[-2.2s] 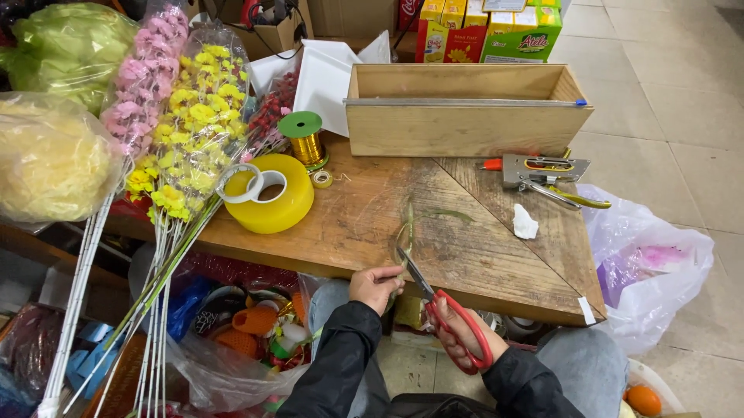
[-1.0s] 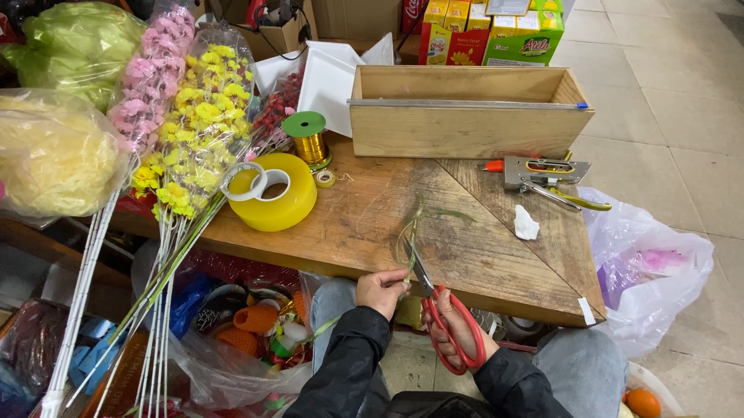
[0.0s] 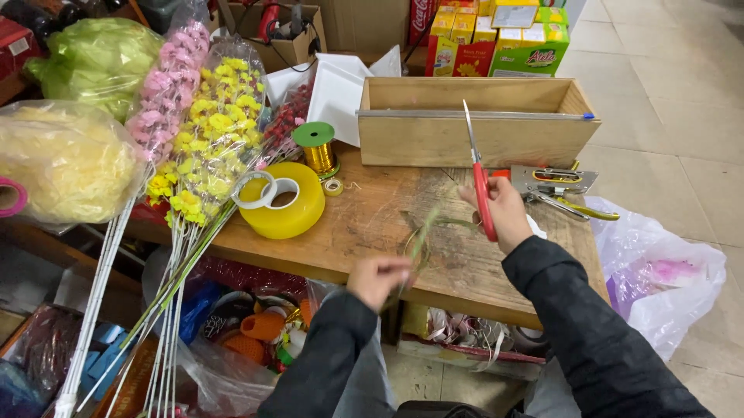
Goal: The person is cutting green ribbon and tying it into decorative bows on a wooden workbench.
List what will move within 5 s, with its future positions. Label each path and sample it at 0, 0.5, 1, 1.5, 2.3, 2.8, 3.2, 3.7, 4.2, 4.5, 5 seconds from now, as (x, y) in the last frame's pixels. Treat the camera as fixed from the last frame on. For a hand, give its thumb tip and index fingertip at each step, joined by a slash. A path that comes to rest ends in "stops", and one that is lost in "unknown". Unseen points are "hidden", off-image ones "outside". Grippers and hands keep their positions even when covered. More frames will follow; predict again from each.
red-handled scissors: (478, 171) (462, 322) (440, 309) (439, 309) (440, 312) (440, 281) (459, 273) (495, 190) (523, 217) (463, 320) (441, 303)
long green ribbon: (421, 244) (408, 272) (406, 289) (404, 287) (404, 287) (409, 287) (424, 294) (428, 279) (402, 275) (407, 273) (410, 277)
left hand: (408, 276)/(411, 265) (411, 277)/(410, 270) (412, 281)/(412, 276) (411, 277)/(412, 272) (411, 276)/(400, 271) (412, 288)/(401, 282) (427, 299)/(417, 295) (403, 316)/(405, 304) (411, 264)/(409, 266) (411, 274)/(413, 278) (413, 280)/(411, 275)
right hand: (459, 194)/(480, 187) (466, 317)/(450, 339) (441, 302)/(426, 328) (441, 305)/(427, 329) (439, 306)/(434, 334) (435, 275)/(432, 302) (434, 294)/(448, 286) (475, 220)/(491, 207) (504, 231)/(513, 236) (463, 311)/(450, 342) (443, 294)/(424, 320)

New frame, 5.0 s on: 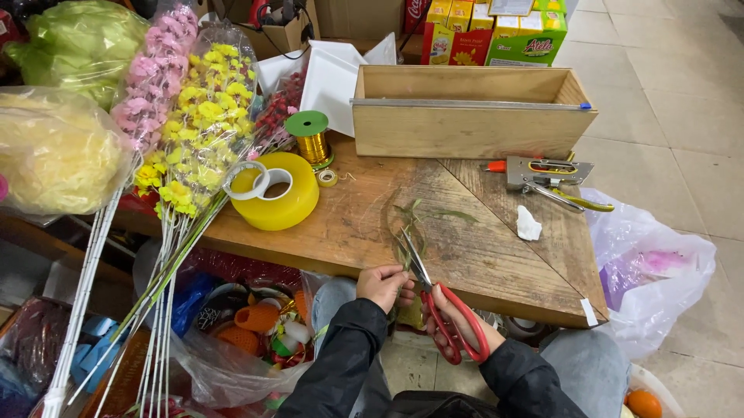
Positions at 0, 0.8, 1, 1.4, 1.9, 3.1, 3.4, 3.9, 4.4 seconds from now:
red-handled scissors: (436, 297) (437, 301) (435, 301) (448, 292) (447, 275) (518, 165) (461, 321) (436, 302) (436, 301)
long green ribbon: (405, 271) (402, 268) (399, 270) (406, 287) (399, 270) (399, 251) (400, 264) stops
left hand: (407, 274)/(405, 268) (406, 273)/(403, 269) (402, 274)/(402, 271) (406, 290)/(410, 290) (400, 282)/(402, 278) (404, 247)/(406, 254) (403, 265)/(404, 267) (404, 273)/(405, 267) (403, 275)/(403, 266)
right hand: (437, 289)/(418, 314) (437, 287)/(427, 320) (436, 290)/(427, 321) (445, 278)/(436, 311) (456, 259)/(430, 296) (497, 176)/(511, 192) (471, 306)/(448, 332) (441, 288)/(417, 318) (442, 290)/(421, 319)

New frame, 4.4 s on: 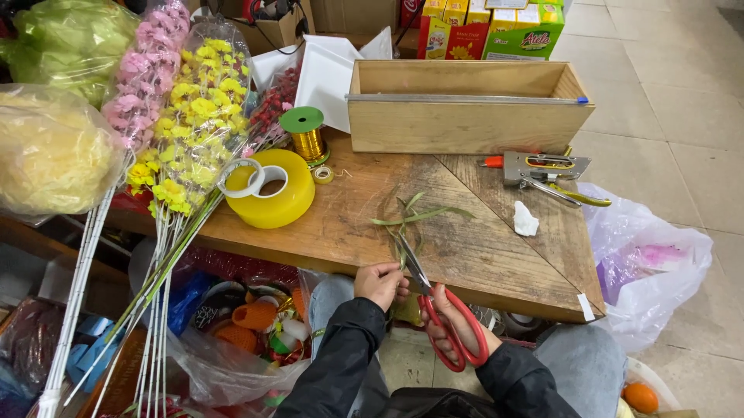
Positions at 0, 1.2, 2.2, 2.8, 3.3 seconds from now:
red-handled scissors: (435, 300) (462, 242) (438, 309) (428, 288) (430, 292)
long green ribbon: (401, 267) (424, 290) (395, 256) (400, 268) (389, 269)
left hand: (401, 274)/(401, 264) (419, 303)/(423, 299) (394, 263)/(397, 265) (399, 271)/(401, 271) (389, 273)/(392, 278)
right hand: (440, 289)/(419, 318) (435, 266)/(449, 257) (440, 296)/(420, 326) (432, 275)/(412, 306) (430, 276)/(422, 309)

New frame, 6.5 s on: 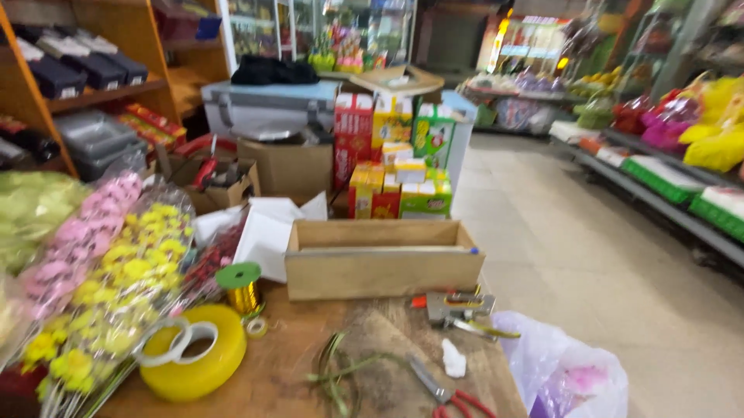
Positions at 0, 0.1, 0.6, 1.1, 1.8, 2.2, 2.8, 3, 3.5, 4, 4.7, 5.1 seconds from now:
long green ribbon: hidden hidden outside outside outside (409, 416) outside outside outside outside outside outside

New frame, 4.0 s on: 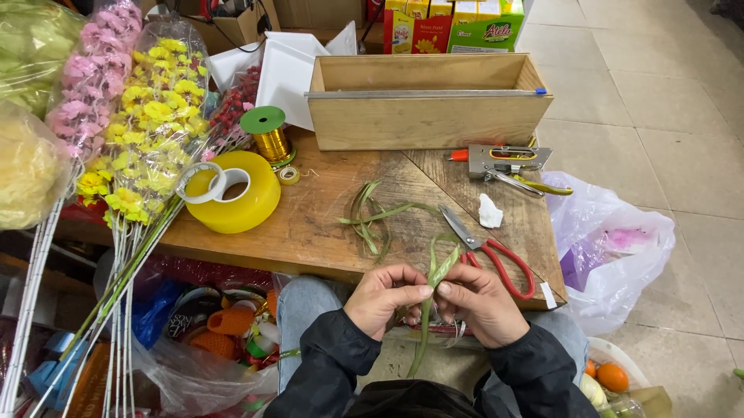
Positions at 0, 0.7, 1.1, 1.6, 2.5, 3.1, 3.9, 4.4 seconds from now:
long green ribbon: (434, 281) (430, 289) (432, 288) (442, 277) (438, 304) (429, 310) (418, 304) (419, 301)
left hand: (431, 289)/(423, 289) (425, 297)/(420, 295) (425, 296)/(419, 296) (402, 282)/(396, 277) (396, 242)/(404, 242) (399, 300)/(404, 283) (408, 315)/(410, 282) (409, 316)/(413, 281)
right hand: (442, 288)/(440, 289) (431, 299)/(430, 297) (430, 291)/(430, 289) (451, 268)/(448, 264) (452, 294)/(453, 291) (430, 306)/(431, 299) (416, 307)/(405, 303) (415, 305)/(410, 300)

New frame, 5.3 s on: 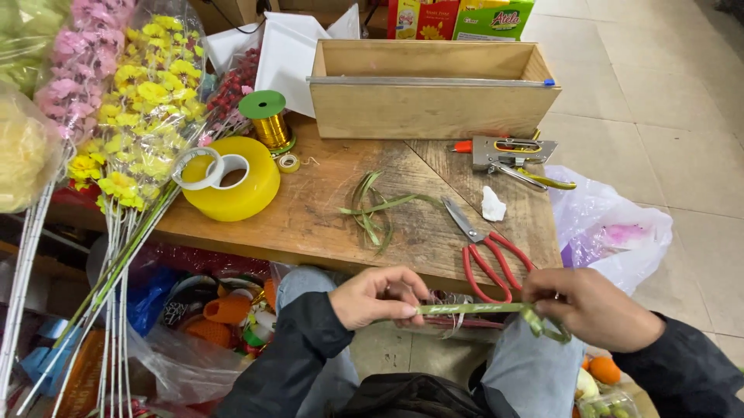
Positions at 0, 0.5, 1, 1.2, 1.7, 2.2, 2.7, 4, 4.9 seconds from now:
long green ribbon: (511, 310) (448, 292) (431, 286) (430, 287) (431, 287) (432, 289) (457, 273) (434, 300) (423, 296)
left hand: (416, 308)/(424, 299) (414, 298)/(425, 269) (417, 301)/(422, 264) (419, 302)/(423, 264) (422, 302)/(426, 262) (422, 302)/(430, 267) (406, 316)/(418, 314) (404, 305)/(407, 280) (409, 311)/(411, 279)
right hand: (538, 308)/(531, 311) (444, 293)/(444, 287) (425, 286)/(426, 280) (424, 286)/(423, 278) (425, 288)/(418, 275) (425, 288)/(421, 277) (453, 267)/(458, 260) (425, 300)/(422, 293) (416, 299)/(411, 292)

